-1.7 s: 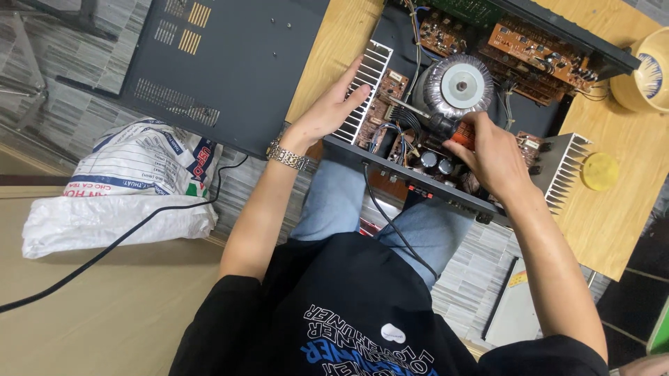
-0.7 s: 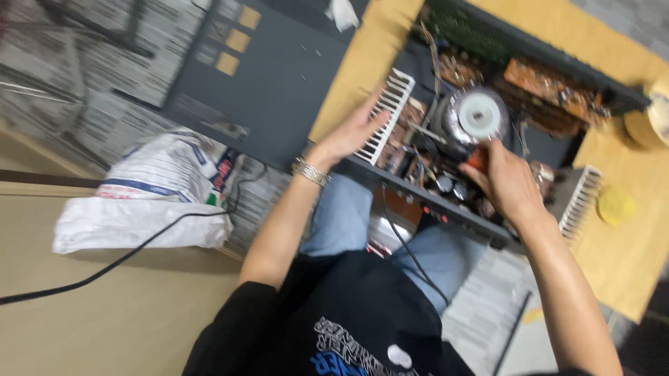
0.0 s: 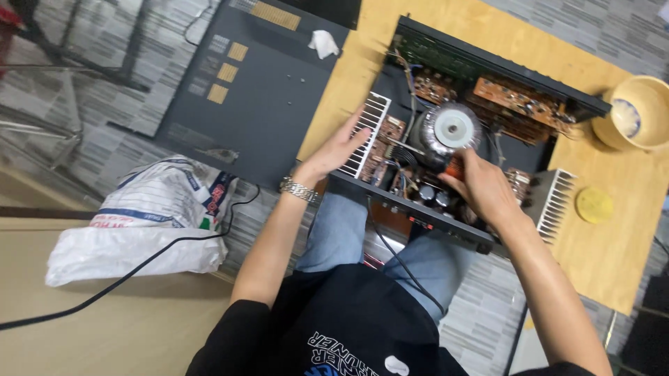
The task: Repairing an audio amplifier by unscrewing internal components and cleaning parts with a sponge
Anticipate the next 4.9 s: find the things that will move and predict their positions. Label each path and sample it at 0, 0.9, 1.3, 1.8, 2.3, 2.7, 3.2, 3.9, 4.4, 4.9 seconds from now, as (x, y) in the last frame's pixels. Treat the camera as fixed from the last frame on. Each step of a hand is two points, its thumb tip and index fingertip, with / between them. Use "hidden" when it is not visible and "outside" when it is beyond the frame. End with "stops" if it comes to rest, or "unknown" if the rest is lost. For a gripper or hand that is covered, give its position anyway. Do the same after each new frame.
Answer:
screwdriver with orange and black handle: (435, 161) (432, 161) (432, 161) (433, 159) (434, 160) (434, 160) (434, 160) (443, 149) stops
left hand: (371, 131)/(364, 108) (369, 129)/(364, 105) (370, 129)/(363, 105) (370, 130)/(364, 106) (369, 132)/(363, 108) (369, 132)/(362, 106) (371, 131)/(363, 106) (372, 131)/(363, 106) (386, 144)/(374, 105) (376, 146)/(369, 106)
right hand: (443, 178)/(458, 158) (444, 179)/(456, 156) (444, 178)/(455, 156) (443, 179)/(455, 156) (441, 179)/(456, 157) (443, 177)/(456, 157) (447, 180)/(458, 158) (456, 171)/(470, 150) (455, 168)/(470, 148) (449, 171)/(463, 147)

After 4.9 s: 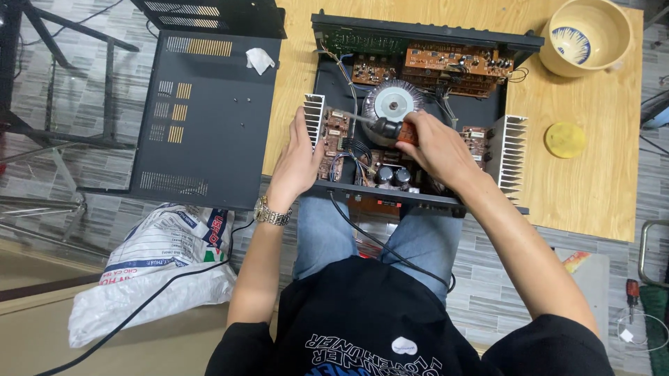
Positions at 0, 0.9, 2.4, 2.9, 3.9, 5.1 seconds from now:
screwdriver with orange and black handle: (385, 126) (377, 143) stops
right hand: (400, 147)/(406, 120) (390, 157)/(390, 130) (389, 159)/(390, 135) stops

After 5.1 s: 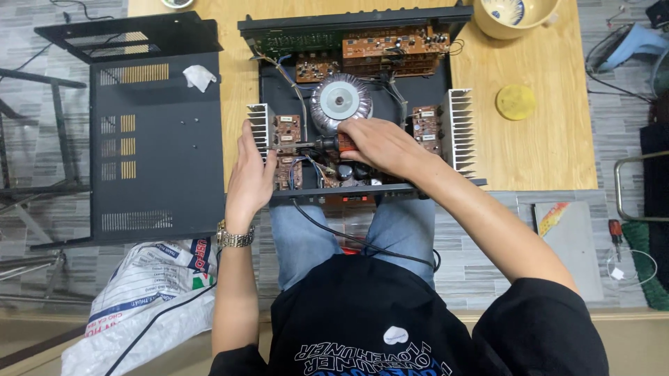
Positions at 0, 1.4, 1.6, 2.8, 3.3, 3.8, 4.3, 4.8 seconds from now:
screwdriver with orange and black handle: (324, 144) (548, 114) (548, 113) (557, 128) stops
round yellow sponge: (515, 101) (515, 101) (515, 101) (515, 101) (513, 97) (448, 94) (484, 126) (449, 70)
right hand: (343, 156)/(341, 131) (547, 136)/(545, 141) (545, 136)/(543, 139) (538, 146)/(578, 140) (504, 111)/(512, 105) (456, 101)/(449, 91) (511, 115)/(506, 112) (503, 63)/(504, 64)

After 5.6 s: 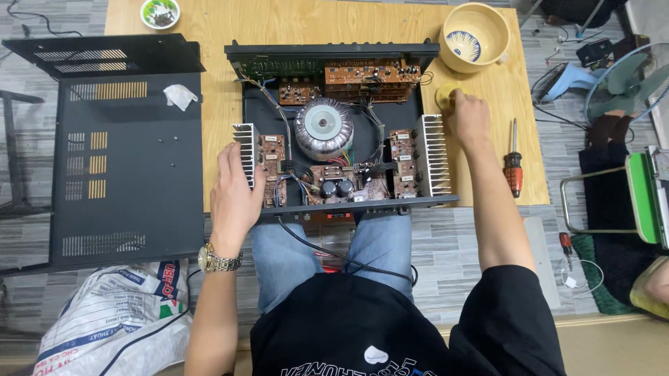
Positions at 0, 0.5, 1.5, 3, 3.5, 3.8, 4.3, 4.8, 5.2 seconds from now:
round yellow sponge: (447, 97) (448, 96) (441, 105) (448, 130) (421, 112) (420, 119) (427, 167) (416, 114) (422, 136)
right hand: (460, 112)/(455, 100) (442, 99)/(444, 93) (441, 108)/(458, 88) (458, 133)/(438, 128) (429, 109)/(413, 110) (423, 133)/(414, 125) (444, 179)/(432, 183) (424, 124)/(417, 122) (423, 151)/(422, 154)

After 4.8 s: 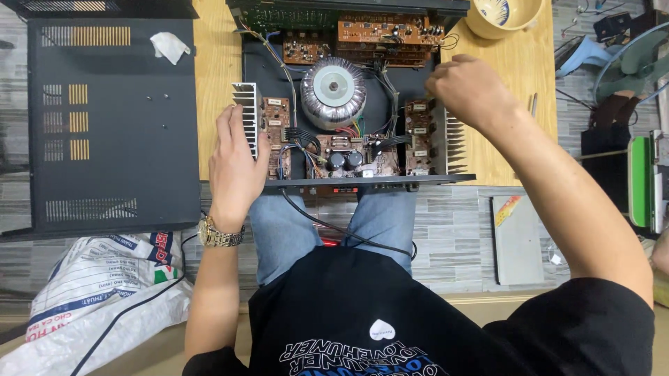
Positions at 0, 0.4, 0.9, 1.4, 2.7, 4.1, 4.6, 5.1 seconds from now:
round yellow sponge: (437, 81) (443, 107) (443, 139) (499, 138) (446, 89) (466, 44) (333, 68) (359, 103)
left hand: (261, 134)/(242, 107) (260, 135)/(240, 108) (261, 136)/(242, 108) (263, 130)/(245, 101) (274, 124)/(253, 96) (272, 124)/(250, 99) (271, 127)/(249, 99) (272, 131)/(248, 102)
right hand: (444, 93)/(436, 91) (443, 124)/(440, 127) (448, 152)/(438, 160) (507, 143)/(491, 132) (440, 119)/(440, 109) (481, 46)/(463, 32) (332, 83)/(320, 70) (362, 113)/(350, 109)

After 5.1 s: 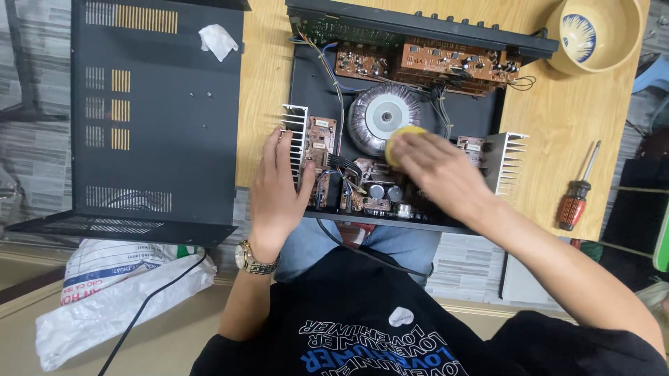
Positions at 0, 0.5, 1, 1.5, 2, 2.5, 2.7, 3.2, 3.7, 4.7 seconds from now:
round yellow sponge: (406, 146) (385, 100) (400, 120) (423, 105) (386, 126) (322, 95) (297, 116) (301, 170) (302, 201) (325, 211)
left hand: (312, 165)/(291, 132) (310, 165)/(291, 133) (314, 166)/(291, 132) (312, 165)/(290, 133) (297, 164)/(281, 127) (255, 173)/(248, 142) (246, 179)/(238, 152) (243, 182)/(240, 155) (248, 187)/(244, 161) (253, 188)/(249, 163)
right hand: (407, 158)/(395, 150) (388, 110)/(375, 103) (403, 137)/(393, 117) (436, 105)/(420, 90) (389, 142)/(376, 133) (338, 102)/(316, 86) (301, 131)/(281, 114) (305, 185)/(288, 174) (307, 195)/(303, 199) (329, 208)/(318, 204)

